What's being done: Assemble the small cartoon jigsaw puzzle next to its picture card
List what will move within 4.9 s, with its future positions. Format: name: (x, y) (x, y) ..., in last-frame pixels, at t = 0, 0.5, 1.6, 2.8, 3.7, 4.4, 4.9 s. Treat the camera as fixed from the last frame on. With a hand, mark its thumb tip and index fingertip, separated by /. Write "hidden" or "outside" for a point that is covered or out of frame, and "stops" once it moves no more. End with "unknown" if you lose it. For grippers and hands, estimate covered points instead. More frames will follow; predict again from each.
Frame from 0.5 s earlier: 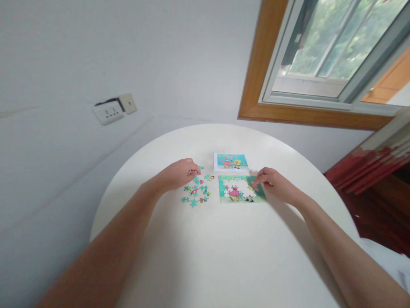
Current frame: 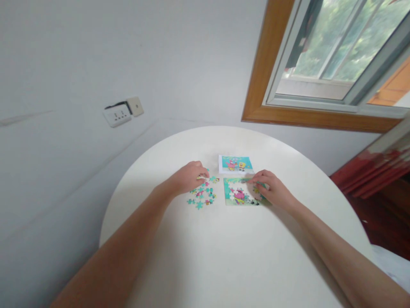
small pink and teal jigsaw piece: hidden hidden (198, 177) (198, 172) (193, 173) (193, 174) (207, 175)
left hand: (203, 179)/(208, 179) (205, 181)/(211, 179) (187, 172)/(190, 175) (194, 172)/(196, 176) (192, 174)/(192, 178) (189, 179)/(190, 183) (189, 179)/(187, 183)
right hand: (258, 185)/(248, 184) (221, 180)/(217, 178) (200, 178)/(198, 175) (206, 171)/(199, 167) (198, 192)/(192, 189) stops

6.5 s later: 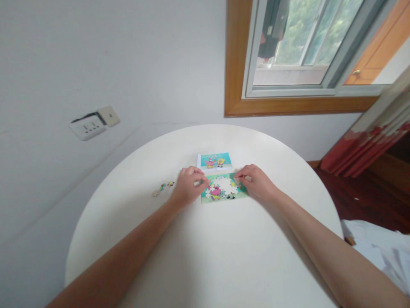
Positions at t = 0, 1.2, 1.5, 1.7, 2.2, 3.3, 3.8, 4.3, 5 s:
small pink and teal jigsaw piece: (209, 181) (209, 186) (212, 186) (214, 186) (218, 187) hidden hidden hidden hidden
left hand: (207, 181)/(207, 184) (208, 186)/(208, 186) (212, 186)/(211, 188) (212, 186)/(212, 189) (215, 186)/(216, 187) (220, 183)/(220, 184) (196, 175)/(195, 177) (180, 190)/(178, 193) (170, 181)/(177, 179)
right hand: (240, 178)/(234, 180) (243, 176)/(237, 177) (243, 179)/(237, 180) (242, 181)/(235, 183) (227, 189)/(224, 191) (240, 170)/(239, 176) (241, 174)/(238, 178) (240, 177)/(237, 179) (240, 178)/(236, 180)

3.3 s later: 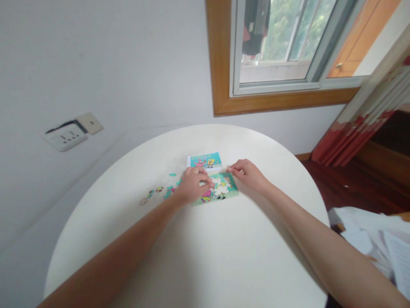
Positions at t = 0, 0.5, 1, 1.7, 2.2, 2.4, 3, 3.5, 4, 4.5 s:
small yellow and dark patterned jigsaw piece: hidden hidden (184, 186) (184, 186) (184, 186) (184, 186) (184, 187) (175, 184) (224, 182) (222, 183)
left hand: (211, 185)/(211, 185) (185, 179)/(184, 181) (168, 196)/(167, 198) (158, 187)/(166, 184) (174, 191)/(179, 188) (173, 191)/(177, 185) (174, 191)/(177, 185) (174, 185)/(177, 186) (213, 180)/(211, 185) (220, 181)/(216, 182)
right hand: (230, 170)/(229, 175) (230, 174)/(228, 178) (230, 176)/(228, 178) (230, 178)/(227, 180) (198, 185)/(193, 185) (188, 185)/(185, 184) (189, 184)/(187, 185) (182, 184)/(180, 186) (230, 180)/(226, 182) (228, 186)/(223, 185)

